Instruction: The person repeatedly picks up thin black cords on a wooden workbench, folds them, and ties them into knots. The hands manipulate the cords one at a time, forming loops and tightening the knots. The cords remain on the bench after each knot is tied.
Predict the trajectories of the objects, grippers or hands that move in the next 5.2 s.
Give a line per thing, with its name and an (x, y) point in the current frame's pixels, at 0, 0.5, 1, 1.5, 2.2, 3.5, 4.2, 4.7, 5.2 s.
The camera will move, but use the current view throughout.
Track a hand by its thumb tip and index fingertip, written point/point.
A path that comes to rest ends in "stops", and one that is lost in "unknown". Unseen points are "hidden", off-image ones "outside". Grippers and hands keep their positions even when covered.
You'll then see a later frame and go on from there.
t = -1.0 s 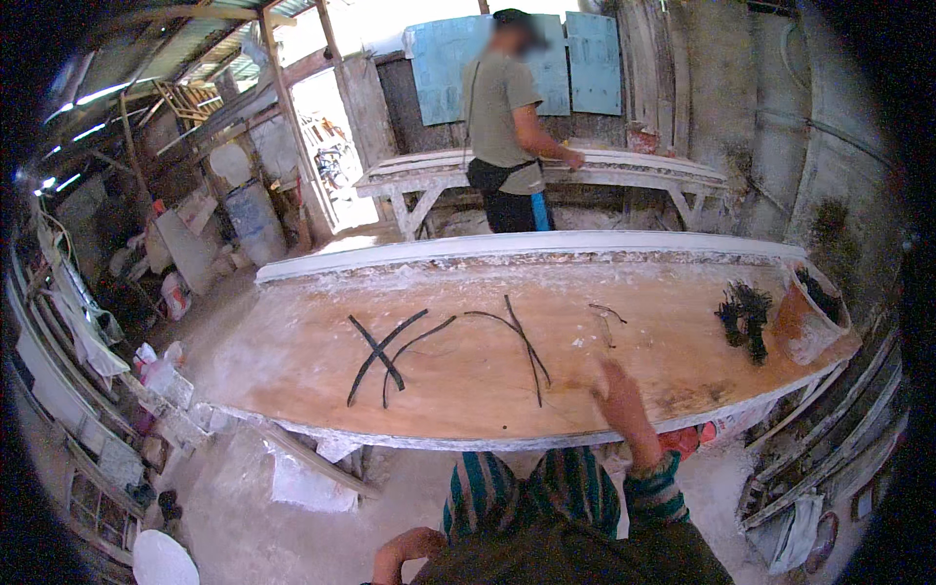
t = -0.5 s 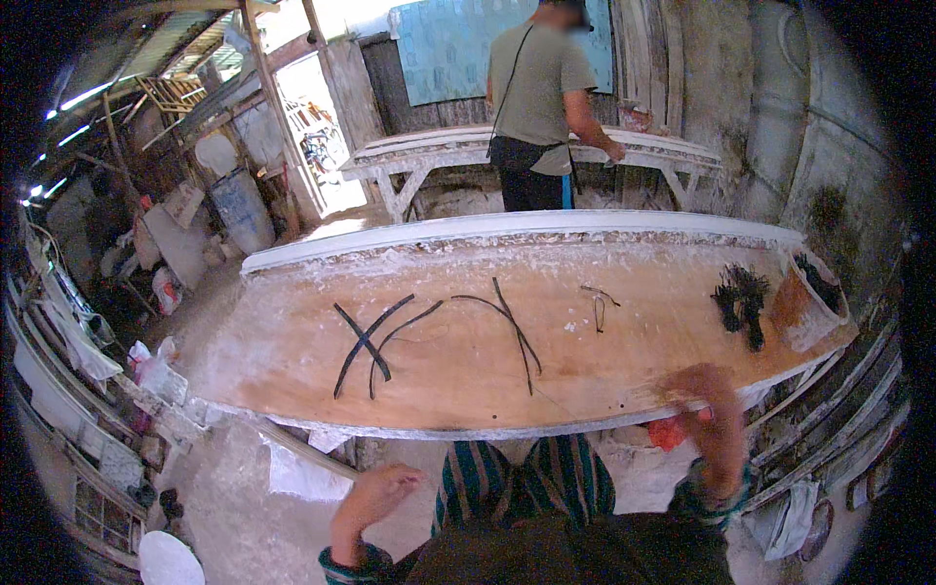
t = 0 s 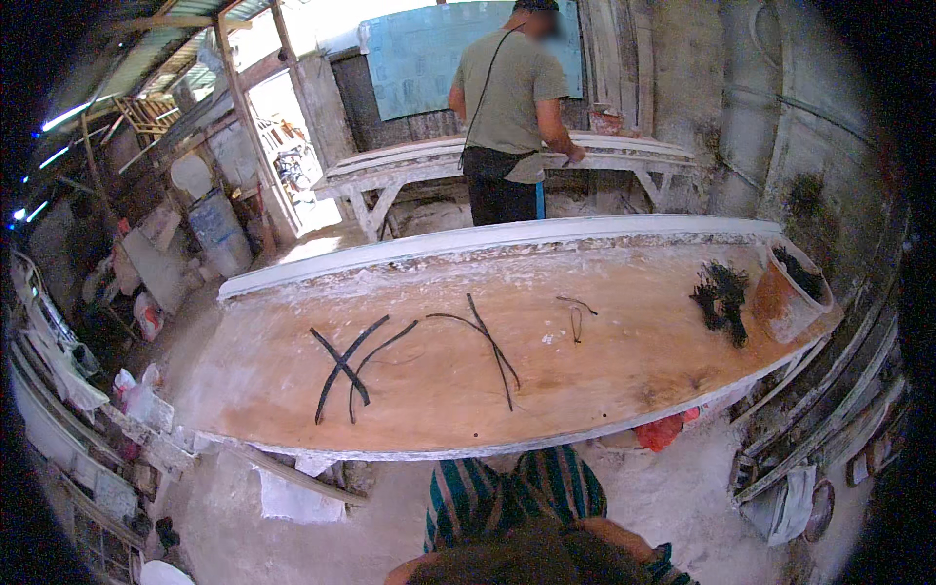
left hand: (437, 559)/(438, 556) (442, 544)/(443, 540) (447, 547)/(447, 542) (446, 530)/(445, 525) (434, 530)/(433, 525) (428, 545)/(422, 540) (405, 556)/(401, 555) (394, 567)/(392, 566) (392, 565)/(394, 560)
right hand: (586, 529)/(573, 522) (577, 536)/(555, 531) (574, 515)/(556, 513) (551, 504)/(537, 504) (538, 498)/(527, 500) (599, 516)/(588, 520) (607, 537)/(603, 538) (625, 533)/(617, 539) (662, 451)/(665, 445)

